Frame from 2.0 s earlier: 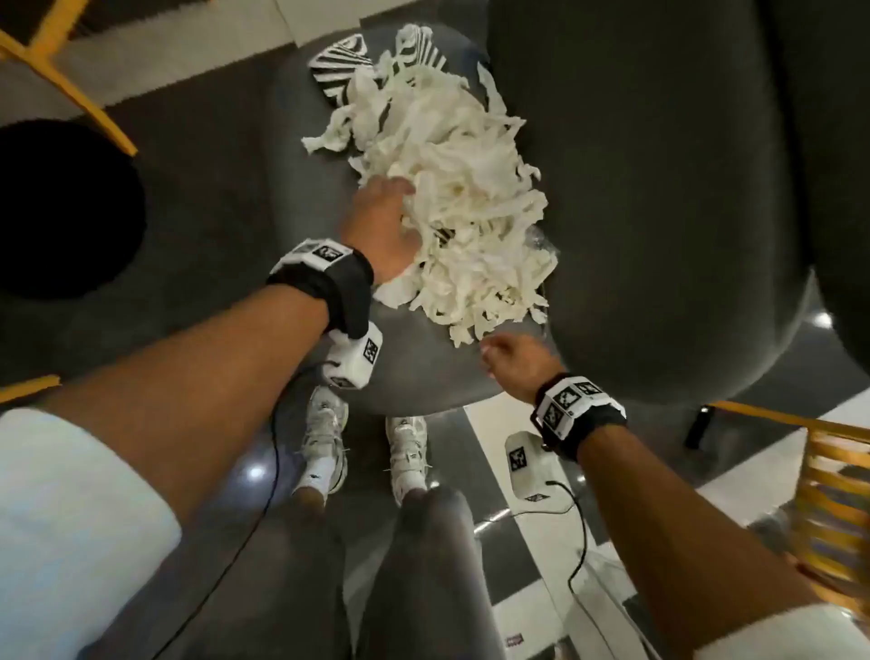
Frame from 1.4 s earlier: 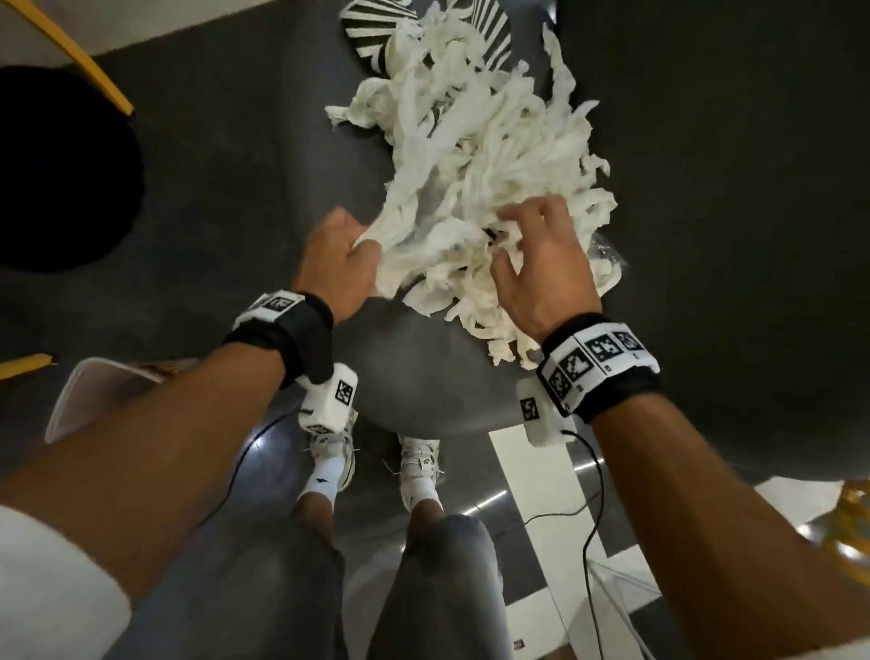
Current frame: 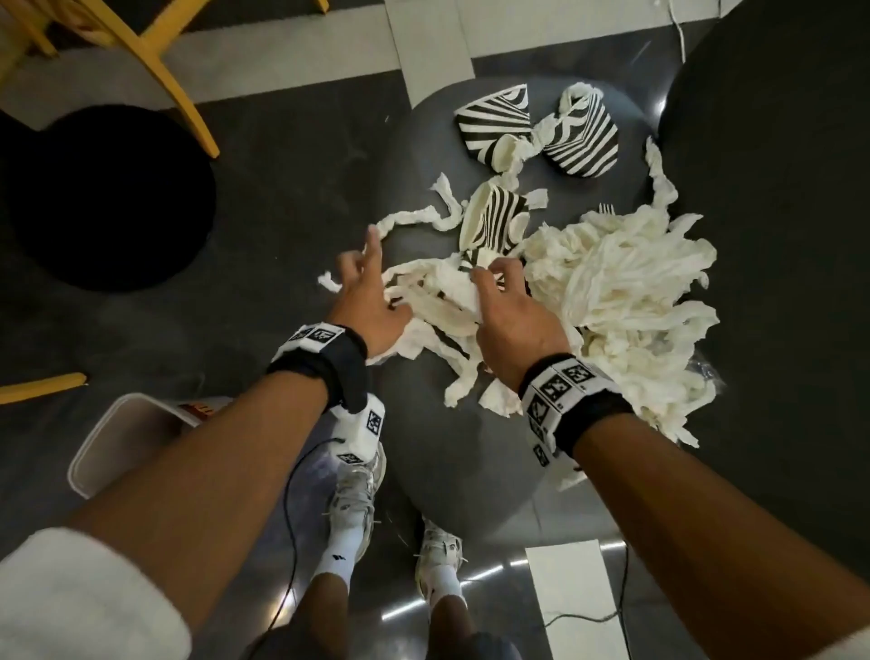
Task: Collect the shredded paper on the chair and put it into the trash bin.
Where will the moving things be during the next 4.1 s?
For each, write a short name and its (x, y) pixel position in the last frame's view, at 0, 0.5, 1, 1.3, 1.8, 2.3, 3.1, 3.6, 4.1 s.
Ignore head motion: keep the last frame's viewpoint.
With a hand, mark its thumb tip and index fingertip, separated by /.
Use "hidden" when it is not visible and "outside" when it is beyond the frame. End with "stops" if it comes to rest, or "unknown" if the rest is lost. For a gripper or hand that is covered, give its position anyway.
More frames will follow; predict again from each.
bunch of white shredded paper: (435, 310) (433, 330) (407, 360) (278, 409) (113, 452) (162, 437) (202, 436) stops
curly white paper strip: (415, 218) (381, 257) (346, 299) (363, 291) (319, 316) (319, 316) (319, 316) (326, 314) (83, 431)
left hand: (409, 307)/(372, 236) (403, 265)/(390, 267) (376, 331)/(400, 351) (199, 418)/(245, 403) outside/(11, 495) (85, 476)/(104, 468) (159, 400)/(170, 406) (160, 401)/(177, 405) (197, 421)/(192, 408)
right hand: (501, 328)/(479, 280) (466, 327)/(469, 292) (394, 321)/(396, 328) (218, 402)/(224, 395) (15, 476)/(8, 457) (89, 460)/(88, 451) (310, 349)/(310, 340) (309, 359)/(315, 334) (102, 412)/(104, 429)

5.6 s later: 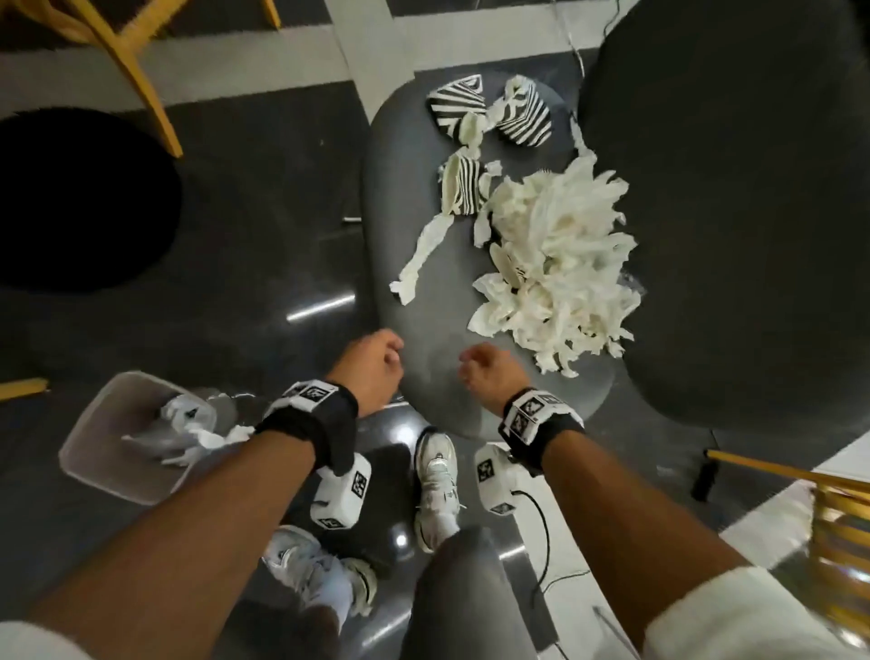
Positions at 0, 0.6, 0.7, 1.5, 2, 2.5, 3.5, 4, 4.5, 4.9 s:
bunch of white shredded paper: (514, 259) (514, 259) (514, 259) (424, 288) (416, 346) (386, 368) (143, 418) (171, 429) (165, 435) (165, 435)
zebra-striped paper cup: (462, 184) (462, 184) (458, 203) (379, 280) (381, 336) (277, 369) (84, 429) hidden hidden hidden
left hand: (390, 360)/(401, 351) (473, 217)/(460, 209) (466, 226)/(460, 231) (404, 315)/(388, 318) (392, 367)/(377, 329) (377, 345)/(378, 344) (95, 448)/(88, 444) (120, 450)/(136, 447) (177, 411)/(190, 414) (364, 298)/(372, 293)
right hand: (461, 368)/(453, 368) (498, 311)/(488, 312) (514, 291)/(503, 294) (441, 322)/(438, 281) (425, 336)/(430, 296) (391, 381)/(387, 341) (130, 416)/(135, 397) (145, 448)/(177, 409) (180, 415)/(178, 428) (414, 297)/(405, 297)

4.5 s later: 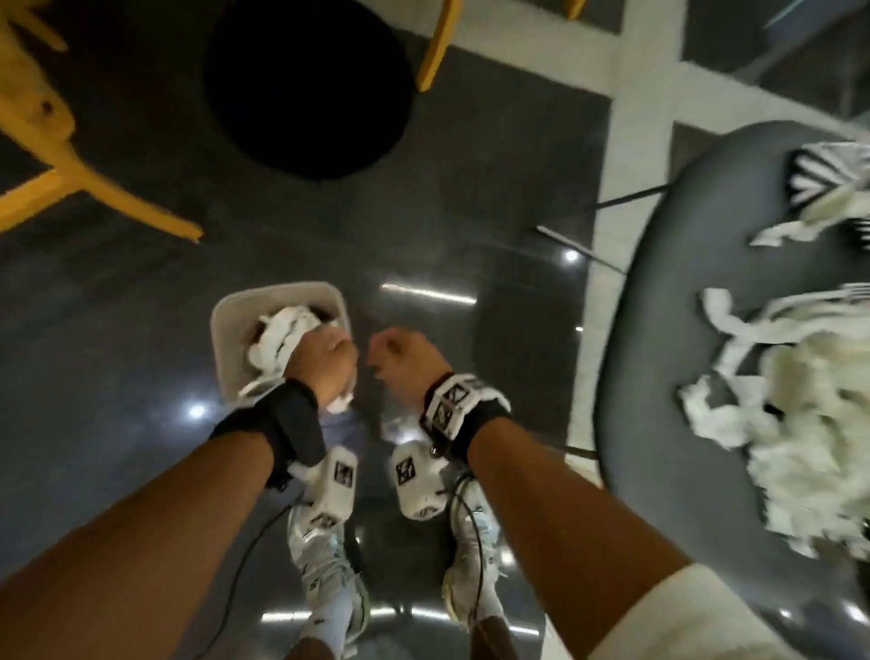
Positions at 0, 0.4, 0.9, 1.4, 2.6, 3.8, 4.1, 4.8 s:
zebra-striped paper cup: (826, 177) (826, 177) (826, 177) (790, 210) (309, 315) (281, 343) stops
zebra-striped paper cup: outside outside outside (859, 235) (358, 334) (330, 337) stops
bunch of white shredded paper: (802, 374) (802, 374) (802, 374) (802, 374) (802, 374) (802, 374) (802, 374) (768, 350)
left hand: (357, 342)/(357, 349) (647, 336)/(653, 334) outside (805, 262)/(834, 233) (344, 353)/(277, 305) (632, 346)/(629, 329) (818, 356)/(815, 302) (868, 362)/(805, 324)
right hand: (367, 351)/(357, 363) (711, 367)/(699, 361) outside outside (342, 329)/(348, 328) (694, 340)/(676, 348) outside/(867, 326) outside

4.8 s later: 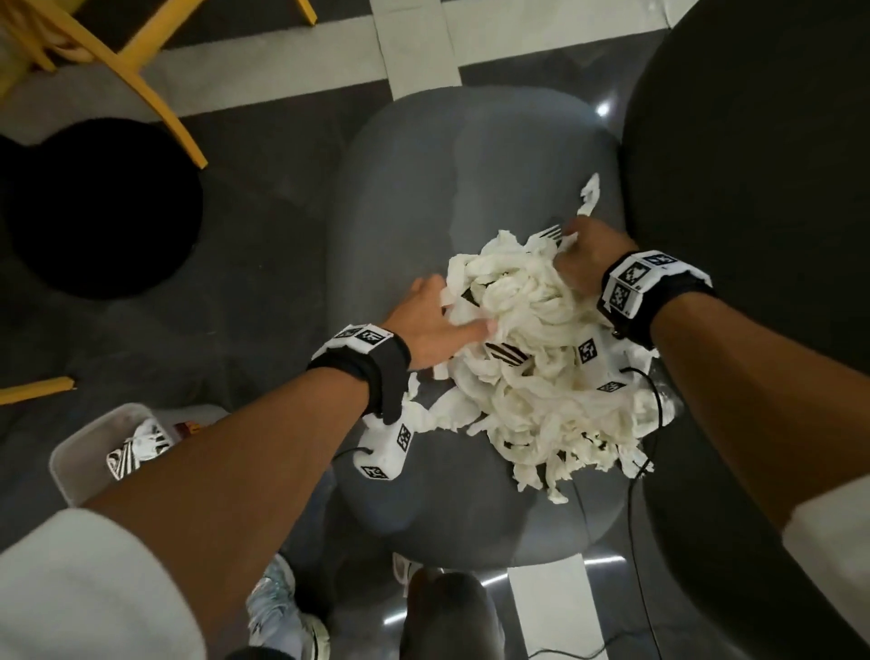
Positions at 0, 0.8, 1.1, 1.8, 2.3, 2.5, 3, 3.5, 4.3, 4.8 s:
bunch of white shredded paper: (519, 299) (458, 304) (399, 341) (397, 332) (442, 321) (424, 324) (324, 357) (301, 389) (216, 401) (187, 411)
white plastic fork: (549, 235) hidden hidden hidden hidden hidden (332, 311) (303, 316) hidden hidden
left hand: (490, 324)/(455, 298) (316, 344)/(339, 327) (243, 383)/(264, 385) (300, 390)/(298, 399) (372, 341)/(370, 330) (342, 333)/(343, 341) (330, 404)/(322, 376) (283, 389)/(284, 404) (209, 374)/(260, 381) (185, 407)/(206, 401)
right hand: (559, 256)/(560, 233) (402, 395)/(396, 331) (422, 449)/(410, 394) (412, 282)/(389, 266) (448, 342)/(417, 301) (433, 313)/(421, 295) (345, 297)/(334, 266) (334, 426)/(347, 333) (231, 388)/(229, 362) (343, 445)/(326, 390)

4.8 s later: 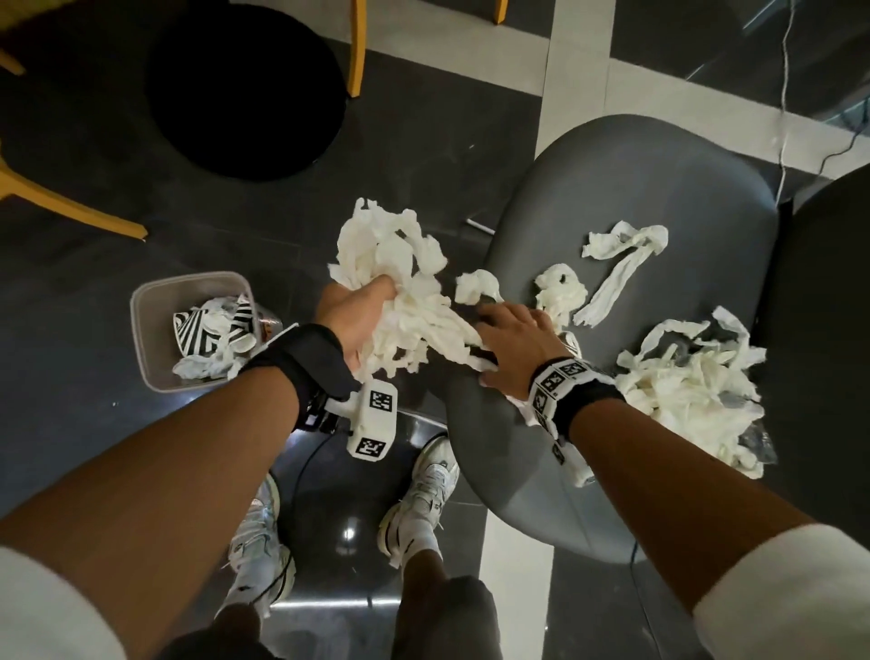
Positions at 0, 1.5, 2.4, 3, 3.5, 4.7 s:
bunch of white shredded paper: (397, 288) (170, 308) (225, 326) (233, 326) (223, 324) (229, 316)
left hand: (399, 283)/(390, 290) (189, 323)/(186, 311) (216, 336)/(202, 306) (238, 320)/(225, 325) (225, 334)/(215, 314) (215, 321)/(220, 305)
right hand: (477, 382)/(472, 329) (165, 316)/(174, 304) (258, 293)/(261, 268) (391, 319)/(403, 310) (251, 387)/(272, 370) (271, 330)/(273, 328)

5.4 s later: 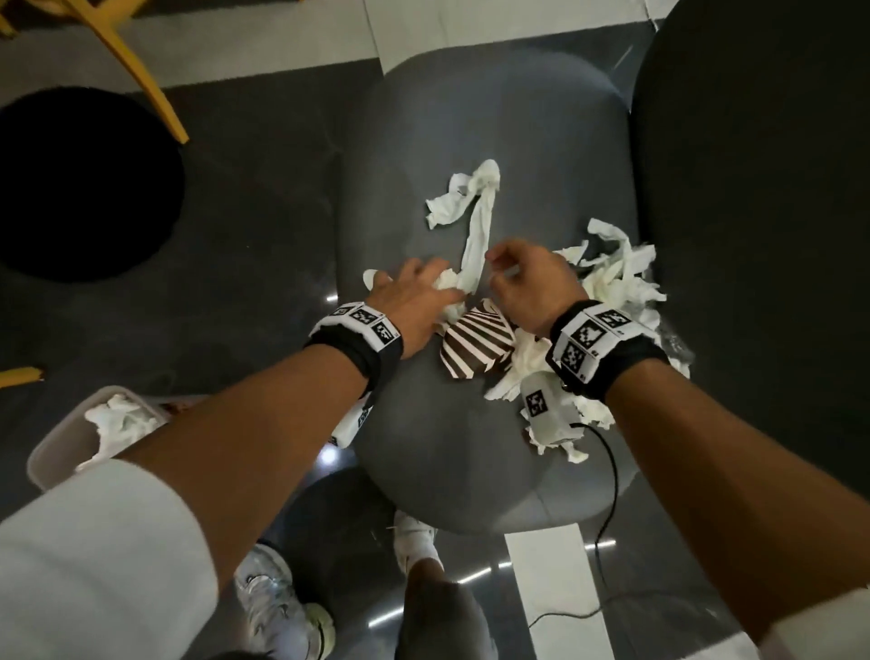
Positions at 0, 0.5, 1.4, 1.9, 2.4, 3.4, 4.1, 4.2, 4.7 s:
zebra-striped paper cup: (476, 340) (476, 340) (364, 357) (94, 461) (109, 462) (134, 462) (134, 462) hidden hidden
long white paper strip: (473, 218) (462, 232) (326, 332) outside (94, 454) (47, 505) hidden hidden hidden
bunch of white shredded paper: (605, 327) (605, 327) (605, 327) (605, 327) (605, 327) (605, 327) (584, 341) (584, 333) (558, 332)
left hand: (434, 323)/(462, 296) (396, 305)/(401, 290) (353, 380)/(345, 354) (75, 488)/(67, 468) (138, 457)/(115, 450) (376, 428)/(394, 405) (494, 395)/(486, 393) (482, 388)/(468, 387) (430, 322)/(414, 361)
right hand: (494, 276)/(484, 262) (484, 240)/(460, 220) (343, 322)/(346, 326) (58, 445)/(77, 446) (151, 461)/(160, 445) (417, 446)/(409, 446) (570, 396)/(577, 341) (568, 397)/(570, 344) (562, 363)/(571, 338)

